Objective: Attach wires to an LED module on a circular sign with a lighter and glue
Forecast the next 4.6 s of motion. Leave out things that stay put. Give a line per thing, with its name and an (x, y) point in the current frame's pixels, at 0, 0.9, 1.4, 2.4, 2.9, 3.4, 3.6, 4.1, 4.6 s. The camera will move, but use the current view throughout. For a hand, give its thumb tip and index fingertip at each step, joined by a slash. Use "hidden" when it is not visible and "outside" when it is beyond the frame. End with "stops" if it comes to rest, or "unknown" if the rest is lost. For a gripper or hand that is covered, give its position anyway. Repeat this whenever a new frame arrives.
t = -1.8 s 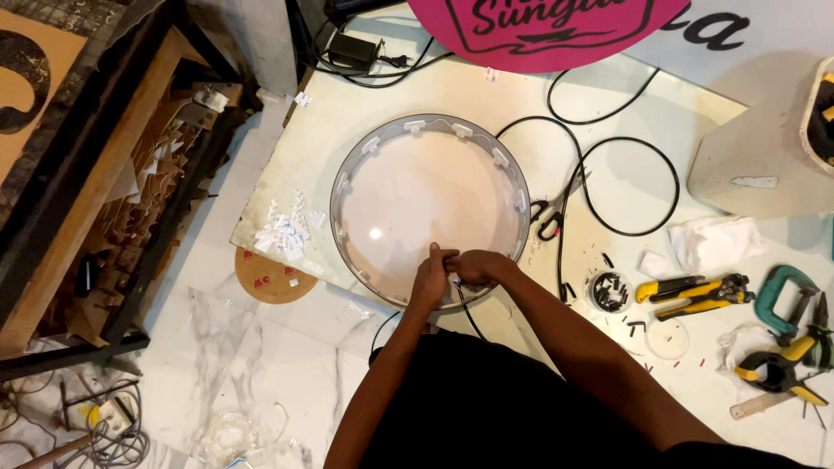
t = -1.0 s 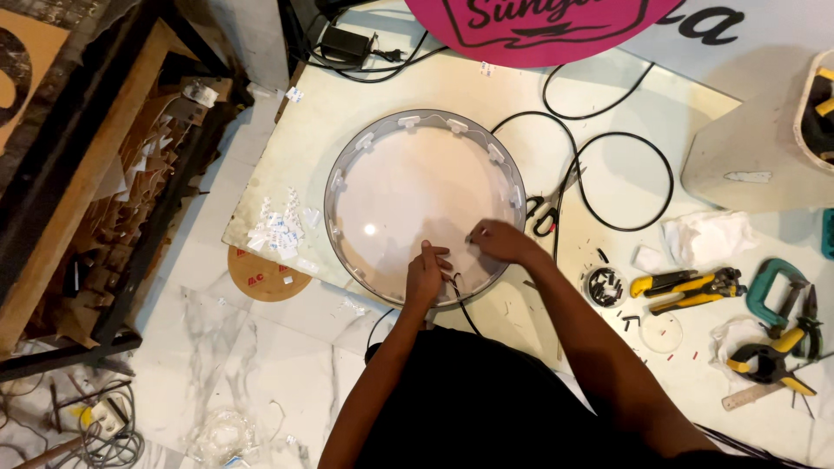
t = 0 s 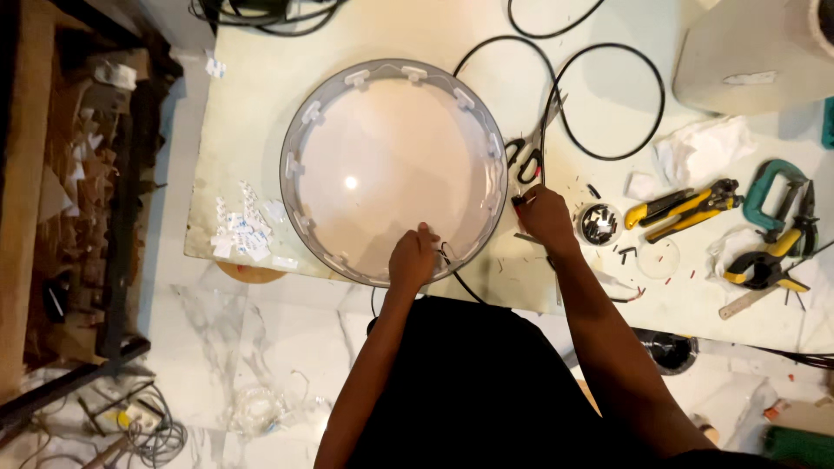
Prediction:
left hand: (423, 223)/(434, 243) (437, 264)/(445, 245) (440, 255)/(437, 257) (446, 255)/(443, 263) (447, 254)/(443, 266) (444, 257)/(437, 263) (442, 265)/(443, 265) (448, 267)/(440, 264) (451, 262)/(447, 263)
right hand: (524, 204)/(526, 200) (471, 271)/(472, 265) (453, 273)/(457, 274) (454, 276)/(460, 281) stops

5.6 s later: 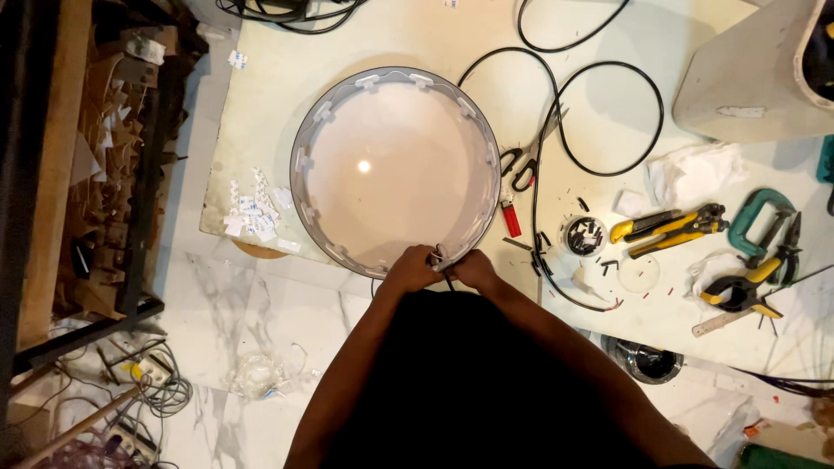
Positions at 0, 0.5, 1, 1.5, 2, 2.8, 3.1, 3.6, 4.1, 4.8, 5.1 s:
small white glue bottle: (580, 278) (580, 278) (580, 278) (580, 278) (580, 278) (580, 278) (580, 278) (580, 278) (580, 278) (584, 299) (588, 300)
right hand: (451, 265)/(452, 266) (443, 269)/(445, 269) (444, 271)/(446, 276) (456, 273)/(444, 270) (438, 270)/(458, 267) (436, 252)/(441, 251) (445, 255)/(444, 251) (445, 253)/(443, 253) (584, 209)/(579, 202) (568, 299)/(594, 279) (575, 296)/(593, 281)

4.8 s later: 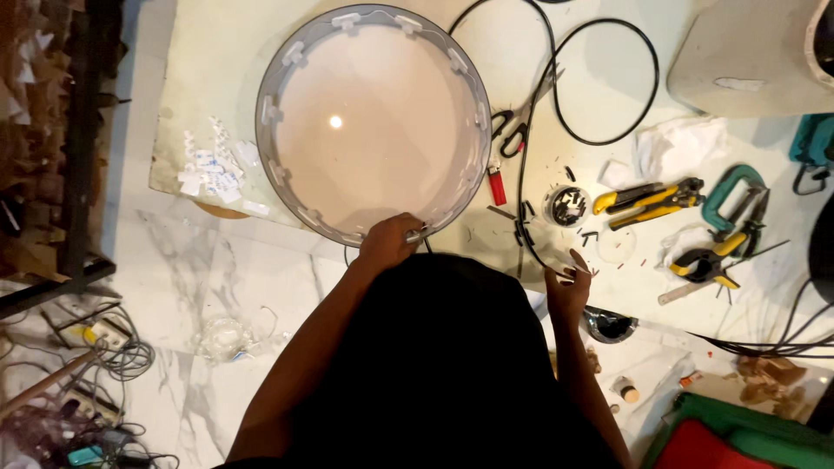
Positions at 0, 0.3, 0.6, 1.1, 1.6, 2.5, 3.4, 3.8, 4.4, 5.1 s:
small white glue bottle: (563, 271) (569, 272) (578, 265) (588, 267) (541, 224) (462, 193) (419, 207) (423, 210) (425, 211) (483, 193)
left hand: (418, 243)/(424, 229) (421, 247)/(425, 233) (426, 248)/(426, 237) (426, 242)/(427, 228) (420, 242)/(421, 228) (412, 235)/(418, 221) (411, 234)/(404, 221) (414, 236)/(417, 225) stops
right hand: (547, 270)/(573, 251) (554, 267)/(572, 253) (555, 260)/(565, 251) (569, 257)/(574, 256) (531, 228)/(529, 213) (474, 194)/(467, 197) (422, 213)/(423, 204) (421, 214)/(422, 202) (426, 218)/(424, 209) (483, 196)/(475, 193)

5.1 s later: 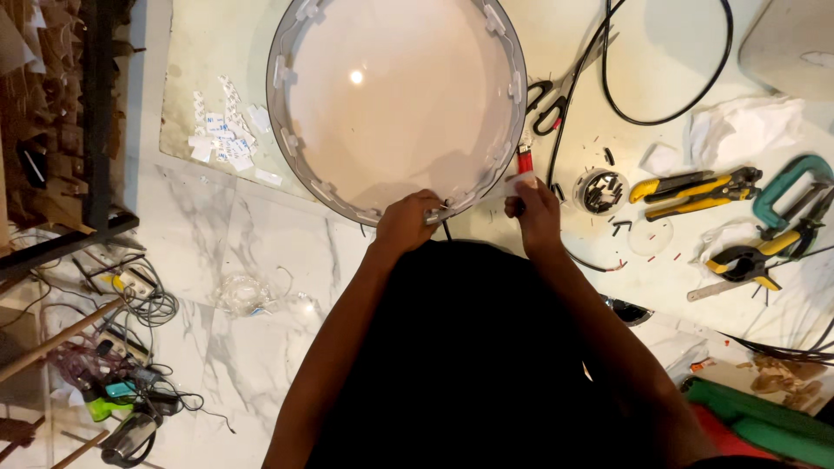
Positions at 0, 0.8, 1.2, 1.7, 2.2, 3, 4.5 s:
small white glue bottle: (519, 185) (509, 181) (512, 181) (513, 179) (515, 178) (493, 183) (463, 205)
left hand: (438, 223)/(443, 210) (439, 221)/(440, 209) (438, 220)/(441, 205) (439, 223)/(445, 175) (440, 223)/(454, 174) (439, 219)/(437, 210) (439, 221)/(444, 209)
right hand: (517, 184)/(508, 180) (509, 181)/(506, 186) (510, 181)/(508, 186) (511, 177)/(508, 184) (514, 176)/(511, 181) (487, 185)/(488, 185) (456, 207)/(459, 196)

